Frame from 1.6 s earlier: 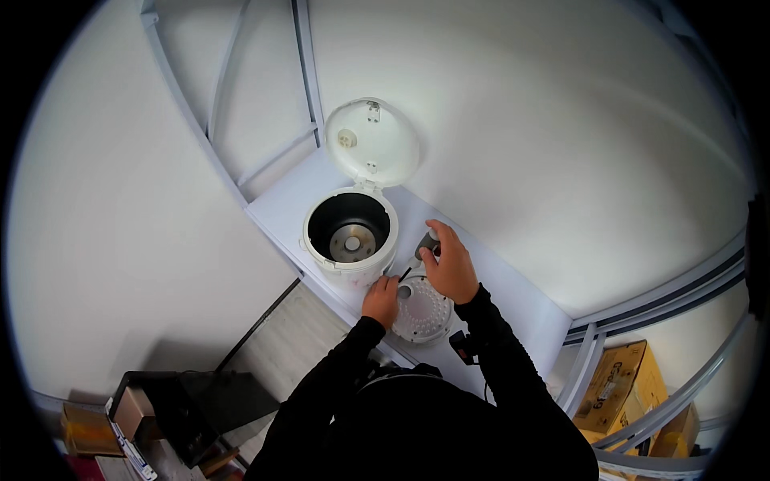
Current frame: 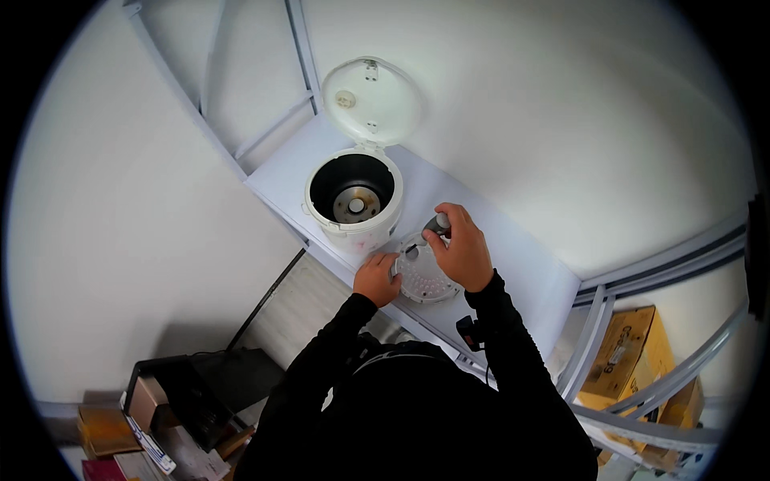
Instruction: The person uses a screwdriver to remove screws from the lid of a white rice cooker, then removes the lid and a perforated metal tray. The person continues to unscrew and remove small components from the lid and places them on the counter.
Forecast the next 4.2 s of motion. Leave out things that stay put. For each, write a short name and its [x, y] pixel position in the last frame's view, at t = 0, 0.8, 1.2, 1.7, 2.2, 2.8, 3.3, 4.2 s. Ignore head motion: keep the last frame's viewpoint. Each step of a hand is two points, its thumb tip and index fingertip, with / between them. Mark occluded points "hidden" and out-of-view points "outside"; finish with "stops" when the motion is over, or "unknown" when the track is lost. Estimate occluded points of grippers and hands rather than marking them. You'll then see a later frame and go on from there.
gray-handled screwdriver: [428, 232] [413, 267] [409, 270] [406, 269] stops
left hand: [398, 275]/[397, 257] [397, 283]/[401, 275] stops
right hand: [430, 233]/[439, 211] [410, 271]/[425, 255] [406, 275]/[422, 258] [408, 267]/[419, 254] [402, 267]/[414, 252] [401, 262]/[410, 251] [397, 265]/[405, 254] [405, 267]/[413, 254]

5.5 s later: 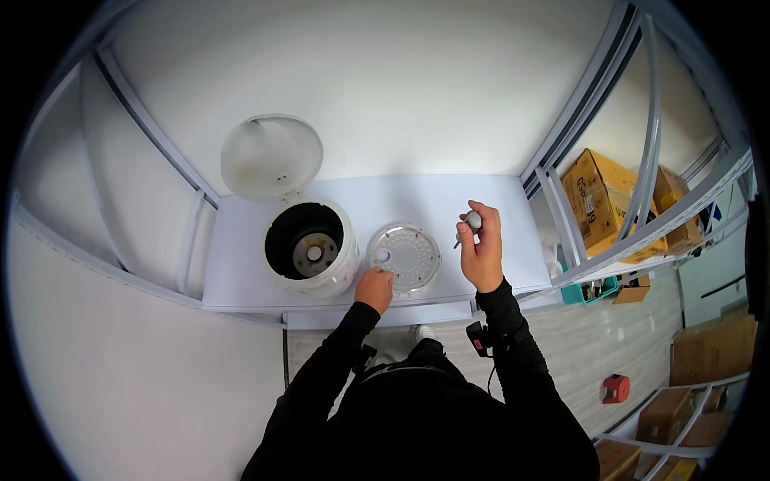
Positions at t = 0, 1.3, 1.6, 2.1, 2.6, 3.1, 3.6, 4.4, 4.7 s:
gray-handled screwdriver: [470, 225] [462, 270] [441, 264] [436, 264] [436, 265] [444, 261] [486, 259] [488, 259] [492, 250]
round perforated metal tray: [404, 257] [404, 257] [404, 257] [402, 256] [404, 258] [411, 255] [459, 254] [463, 255] [466, 255]
left hand: [392, 280]/[390, 280] [392, 281]/[394, 280] [393, 281]/[390, 274] [398, 296]/[372, 260] [399, 294]/[376, 262] [405, 292]/[384, 260] [451, 290]/[431, 258] [461, 289]/[439, 264] [463, 288]/[441, 262]
right hand: [459, 224]/[470, 205] [437, 270]/[436, 254] [433, 269]/[438, 252] [427, 267]/[440, 258] [427, 269]/[440, 261] [436, 264]/[449, 261] [477, 262]/[488, 259] [483, 262]/[491, 259] [488, 257]/[492, 241]

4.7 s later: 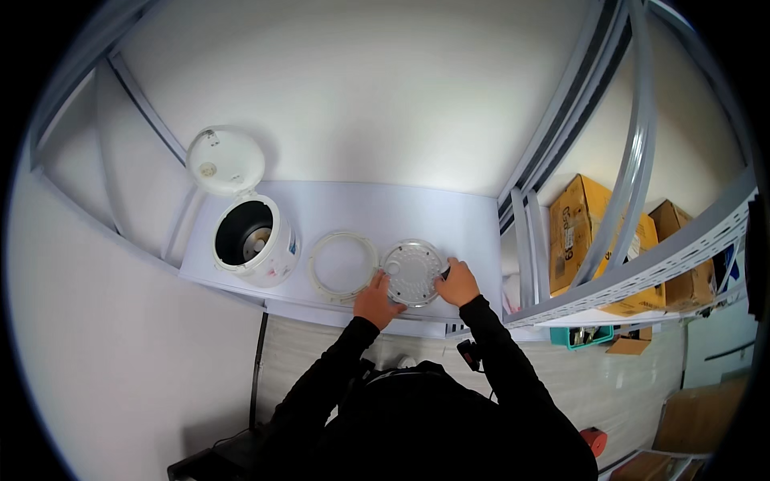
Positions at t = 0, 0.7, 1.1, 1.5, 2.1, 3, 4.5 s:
gray-handled screwdriver: [445, 273] [378, 262] [293, 245] [277, 269] [261, 283] [246, 230] [259, 225]
round perforated metal tray: [414, 273] [398, 272] stops
left hand: [404, 306]/[386, 276] [367, 254]/[370, 248] [290, 231]/[303, 238] [274, 255]/[285, 255] [255, 279]/[258, 274] [244, 227]/[256, 228] [258, 219]/[267, 214]
right hand: [438, 279]/[448, 263] [363, 270]/[357, 249] [289, 271]/[284, 249] [268, 292]/[281, 265] [255, 300]/[264, 279] [234, 243]/[247, 228] [246, 236]/[262, 226]

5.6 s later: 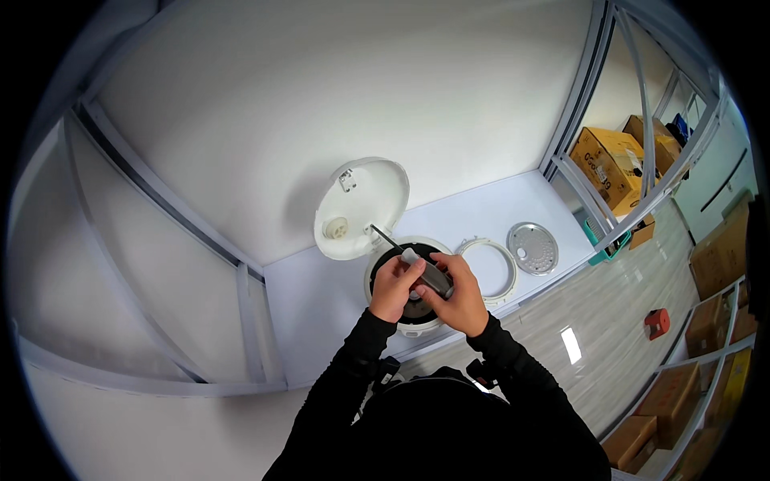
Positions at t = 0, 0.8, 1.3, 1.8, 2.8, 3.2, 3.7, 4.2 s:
gray-handled screwdriver: [421, 266] [423, 266] [425, 265] [424, 263] [455, 275] [449, 269] [431, 260] [423, 267]
left hand: [417, 262]/[420, 257] [418, 262]/[417, 249] [420, 263]/[417, 249] [420, 261]/[416, 247] [381, 244]/[388, 243] [386, 273]/[391, 267] [410, 273]/[407, 269] [403, 252]/[406, 266]
right hand: [427, 284]/[432, 261] [430, 281]/[441, 255] [431, 281]/[440, 260] [431, 282]/[439, 258] [469, 290]/[468, 273] [462, 282]/[462, 266] [440, 275]/[443, 258] [431, 282]/[435, 264]

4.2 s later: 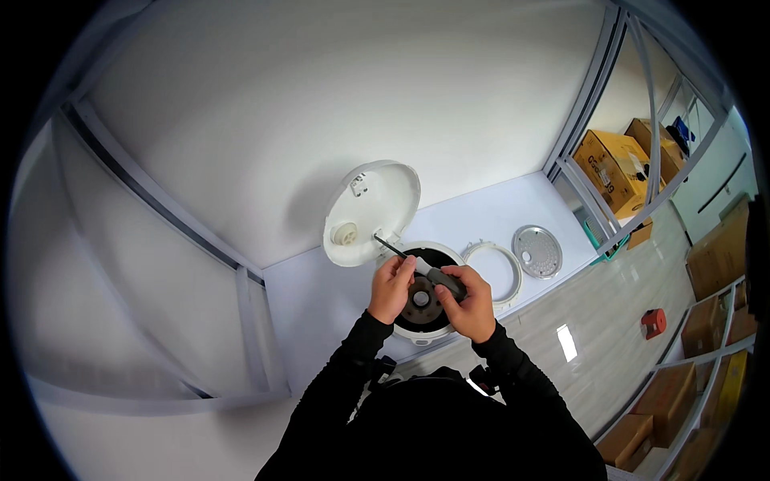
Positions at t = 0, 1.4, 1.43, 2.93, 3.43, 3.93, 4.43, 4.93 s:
gray-handled screwdriver: [431, 273] [422, 277] [421, 277] [425, 275] [422, 277] [422, 279] [427, 278] [466, 292]
left hand: [411, 258]/[413, 272] [423, 267]/[421, 267] [423, 267]/[421, 267] [419, 270]/[420, 262] [420, 270]/[415, 259] [418, 271]/[417, 261] [421, 267]/[420, 262] [381, 255]/[397, 257]
right hand: [439, 289]/[444, 271] [430, 292]/[431, 279] [429, 293]/[432, 278] [433, 296]/[436, 276] [430, 302]/[434, 278] [429, 302]/[433, 276] [434, 299]/[440, 274] [480, 307]/[478, 288]

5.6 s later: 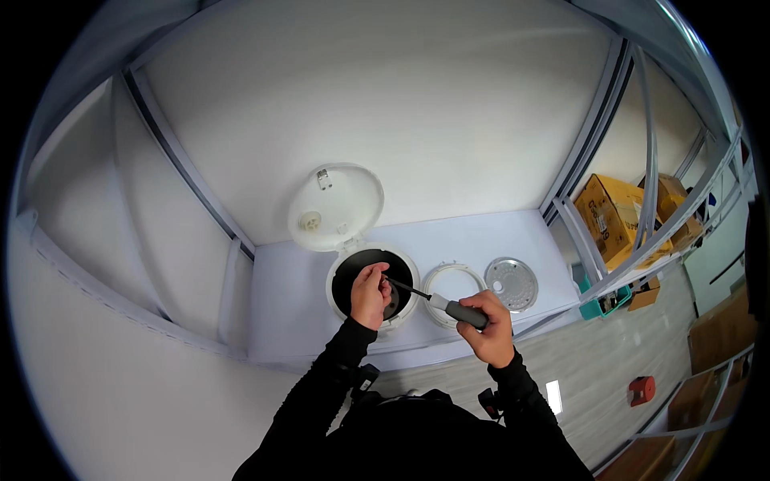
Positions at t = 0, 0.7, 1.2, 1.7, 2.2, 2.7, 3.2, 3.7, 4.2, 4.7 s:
gray-handled screwdriver: [449, 307] [458, 298] [430, 271] [390, 240] [381, 235] [381, 233] [378, 230] [379, 231] [379, 227] [382, 224]
left hand: [377, 266]/[386, 266] [371, 262]/[385, 267] [374, 271]/[383, 251] [368, 225]/[373, 246] [366, 220]/[364, 239] [363, 218]/[365, 235] [363, 213]/[371, 226] [363, 215]/[376, 220] [366, 216]/[375, 222] [364, 213]/[381, 212]
right hand: [463, 322]/[464, 305] [470, 316]/[473, 296] [443, 291]/[444, 268] [394, 264]/[399, 239] [381, 257]/[389, 234] [379, 253]/[390, 239] [375, 255]/[388, 234] [379, 256]/[393, 232] [380, 253]/[394, 231] [383, 249]/[398, 229]

